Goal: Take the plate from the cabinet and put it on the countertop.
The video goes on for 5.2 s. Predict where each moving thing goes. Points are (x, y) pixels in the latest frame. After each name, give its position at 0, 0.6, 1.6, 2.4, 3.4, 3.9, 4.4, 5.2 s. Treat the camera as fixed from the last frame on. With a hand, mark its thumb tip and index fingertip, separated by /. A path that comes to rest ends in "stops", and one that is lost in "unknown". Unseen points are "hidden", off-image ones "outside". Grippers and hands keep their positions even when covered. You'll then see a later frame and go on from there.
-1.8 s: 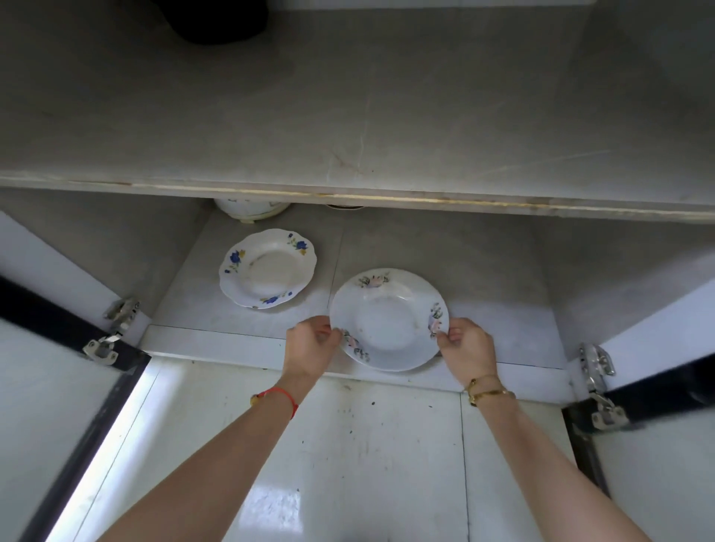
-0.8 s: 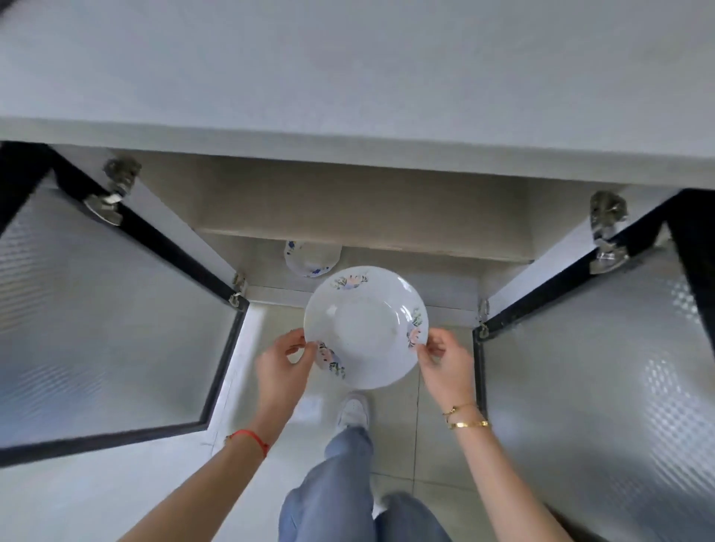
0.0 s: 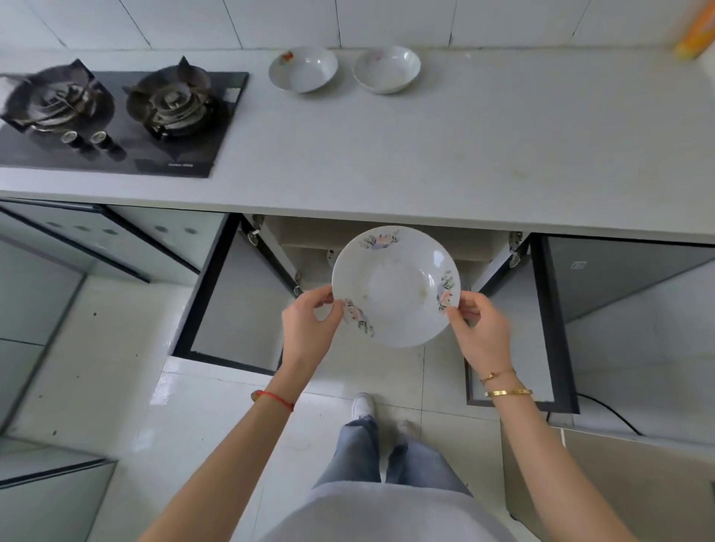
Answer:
round white plate with pink flowers: (395, 286) (331, 211) (279, 114) (273, 127) stops
left hand: (339, 301)/(344, 290) (278, 224)/(283, 213) (243, 129)/(246, 126) (238, 138)/(242, 135) (219, 112)/(217, 95) (254, 209)/(253, 192) (235, 295)/(236, 276) (270, 269)/(270, 258)
right hand: (448, 306)/(451, 296) (383, 225)/(384, 217) (315, 115)/(320, 115) (301, 130)/(308, 130) (347, 111)/(352, 90) (408, 192)/(405, 171) (403, 265)/(402, 245) (371, 258)/(372, 247)

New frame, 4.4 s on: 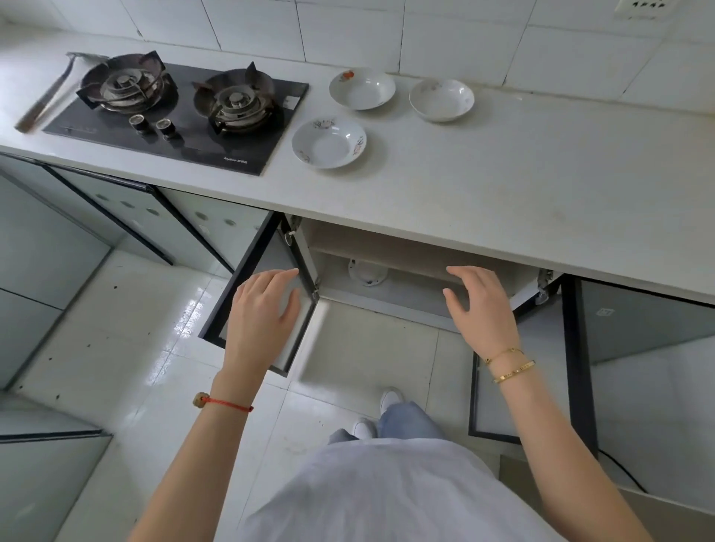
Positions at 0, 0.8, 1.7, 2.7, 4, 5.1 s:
scalloped white plate with blue flowers: (369, 269) (369, 269) (369, 269) (365, 273) (348, 297) (334, 288)
left hand: (291, 293)/(295, 275) (311, 273)/(311, 262) (337, 283)/(335, 276) (347, 277)/(346, 274) (330, 307)/(330, 300) (296, 311)/(293, 298)
right hand: (450, 289)/(451, 270) (407, 277)/(408, 266) (384, 285)/(385, 280) (382, 278)/(384, 277) (368, 300)/(369, 296) (379, 296)/(379, 286)

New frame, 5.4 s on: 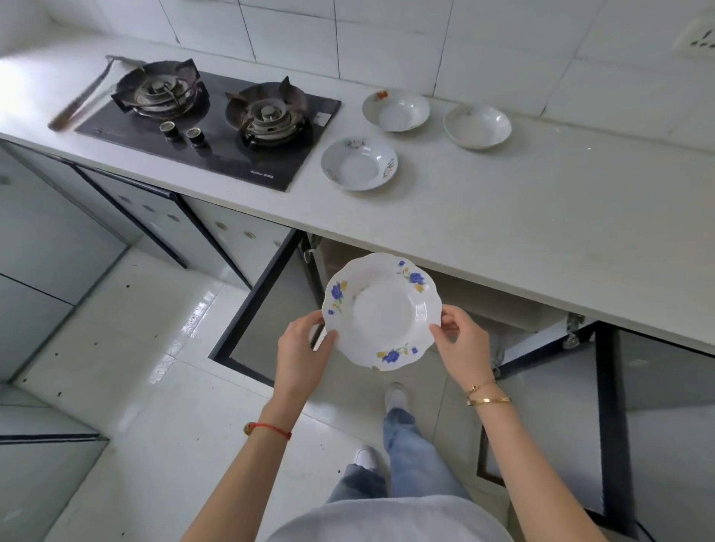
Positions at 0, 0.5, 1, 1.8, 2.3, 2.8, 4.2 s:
scalloped white plate with blue flowers: (381, 311) (415, 267) (444, 181) (449, 174) (450, 182) (450, 181) (451, 173)
left hand: (335, 330)/(333, 314) (367, 279)/(370, 263) (406, 188)/(406, 178) (416, 180)/(416, 178) (418, 187)/(416, 183) (394, 185)/(391, 183) (343, 157)/(331, 154)
right hand: (433, 326)/(432, 314) (464, 288)/(466, 276) (485, 197)/(485, 188) (486, 187)/(486, 183) (485, 195)/(485, 190) (475, 190)/(488, 181) (418, 156)/(424, 147)

